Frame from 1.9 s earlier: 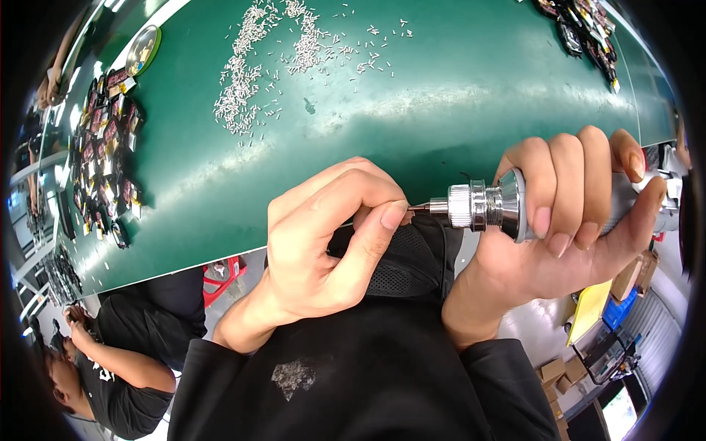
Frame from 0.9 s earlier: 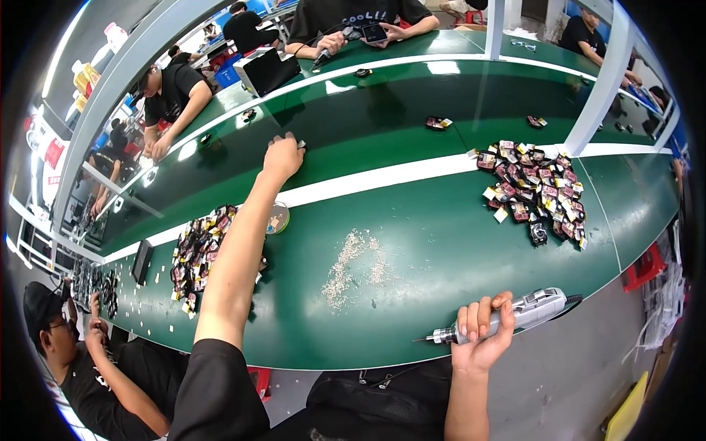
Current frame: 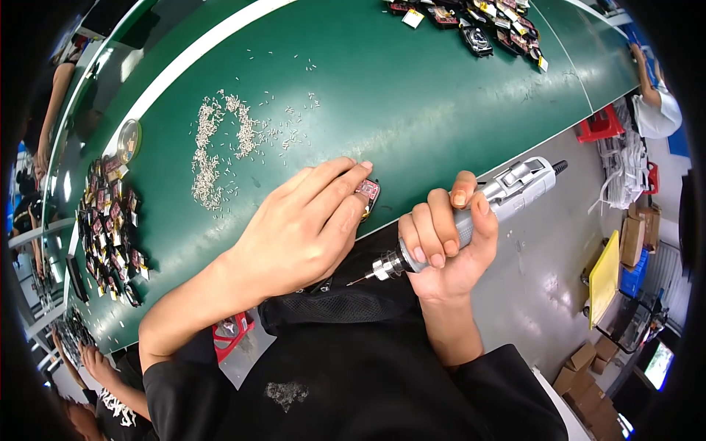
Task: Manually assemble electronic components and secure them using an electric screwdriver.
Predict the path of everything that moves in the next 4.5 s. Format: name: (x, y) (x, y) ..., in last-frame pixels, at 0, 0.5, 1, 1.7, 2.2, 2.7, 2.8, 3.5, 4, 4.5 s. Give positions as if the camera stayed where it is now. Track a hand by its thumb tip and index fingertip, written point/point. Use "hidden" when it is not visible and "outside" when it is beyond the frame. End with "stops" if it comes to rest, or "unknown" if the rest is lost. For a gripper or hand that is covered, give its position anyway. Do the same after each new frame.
silver electric screwdriver: (474, 216) (450, 219) (498, 219) (451, 213) (455, 211) (456, 208) (455, 208) (440, 233) (453, 235) (469, 180)
black casing with red circuit board: (365, 196) (376, 198) (374, 205) (378, 200) (377, 198) (376, 198) (377, 197) (367, 212) (368, 212) (374, 215)
left hand: (344, 214)/(368, 189) (349, 215)/(370, 185) (346, 231)/(360, 195) (352, 213)/(361, 188) (355, 203)/(358, 190) (353, 205)/(358, 195) (355, 210)/(360, 193) (341, 232)/(349, 207) (341, 233)/(353, 202) (335, 233)/(350, 208)
right hand: (487, 194)/(463, 204) (416, 212)/(404, 219) (535, 202)/(498, 202) (425, 206)/(413, 208) (425, 205)/(413, 210) (422, 203)/(410, 205) (423, 202)/(411, 204) (404, 234)/(394, 232) (436, 234)/(421, 228) (562, 152)/(503, 134)

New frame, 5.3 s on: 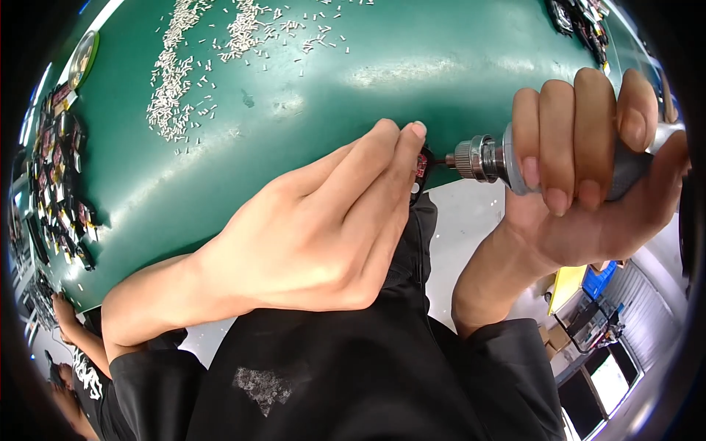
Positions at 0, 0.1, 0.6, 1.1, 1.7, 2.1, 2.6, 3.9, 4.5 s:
silver electric screwdriver: (568, 158) (569, 164) (626, 172) (530, 117) (547, 134) (564, 169) (579, 243) (542, 141) (550, 186)
black casing with red circuit board: (420, 172) (427, 168) (341, 173) hidden hidden hidden hidden hidden hidden
left hand: (351, 193)/(386, 157) (358, 192)/(397, 156) (292, 204)/(291, 157) (81, 132)/(61, 104) (139, 52)/(130, 49) (212, 203)/(228, 210) (292, 248)/(321, 254) unknown

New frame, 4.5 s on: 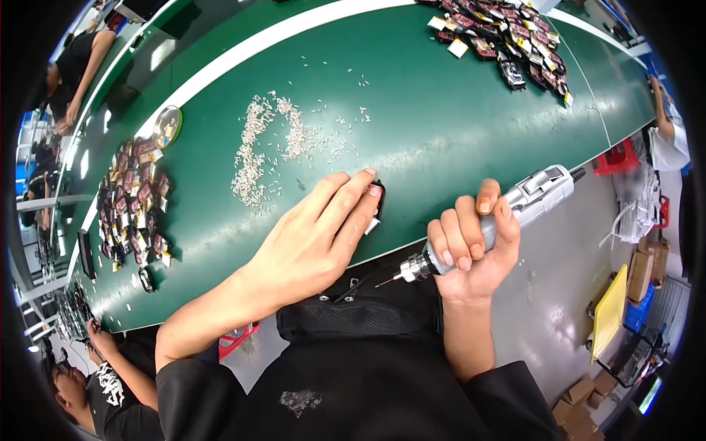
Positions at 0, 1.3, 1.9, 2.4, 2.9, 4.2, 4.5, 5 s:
silver electric screwdriver: (496, 219) (497, 199) (486, 204) (494, 210) (498, 224) stops
black casing with red circuit board: (374, 202) (395, 229) (398, 231) stops
left hand: (335, 223)/(375, 186) (359, 249)/(383, 219) (359, 249)/(384, 219) (370, 263)/(389, 223) (369, 251)/(390, 219) stops
right hand: (505, 200)/(489, 210) (578, 162)/(521, 164) (569, 169)/(513, 176) (575, 181)/(527, 183) (561, 181)/(534, 190) (561, 191)/(536, 194) unknown

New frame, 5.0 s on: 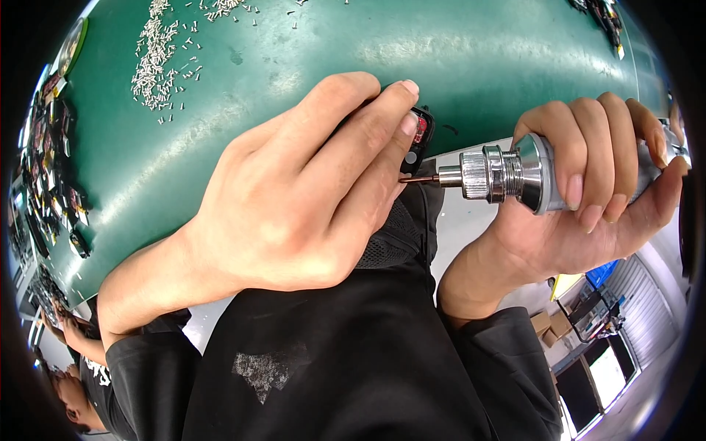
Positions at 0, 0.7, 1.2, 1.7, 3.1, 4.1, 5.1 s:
silver electric screwdriver: (582, 172) (578, 159) (610, 157) (596, 143) (606, 197) (600, 213) (621, 265)
black casing with red circuit board: (417, 139) (417, 141) (418, 143) (420, 142) (420, 144) (419, 146) (411, 154)
left hand: (350, 171)/(393, 116) (357, 171)/(397, 117) (368, 163)/(394, 114) (363, 152)/(396, 111) (378, 182)/(404, 129) (369, 167)/(400, 127) (285, 224)/(361, 251)

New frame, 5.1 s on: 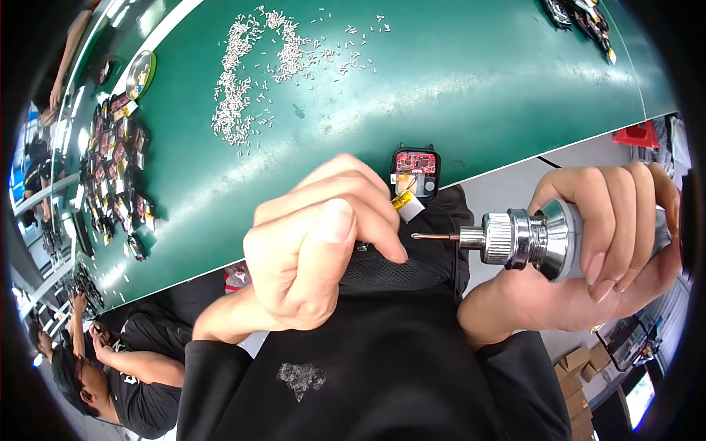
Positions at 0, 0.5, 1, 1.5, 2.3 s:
silver electric screwdriver: (596, 238) (586, 251) (579, 227) (575, 208) (563, 209)
left hand: (343, 207)/(390, 246) (366, 246)/(437, 290) (431, 244)/(448, 264) (327, 201)/(365, 194) (275, 242)/(268, 223)

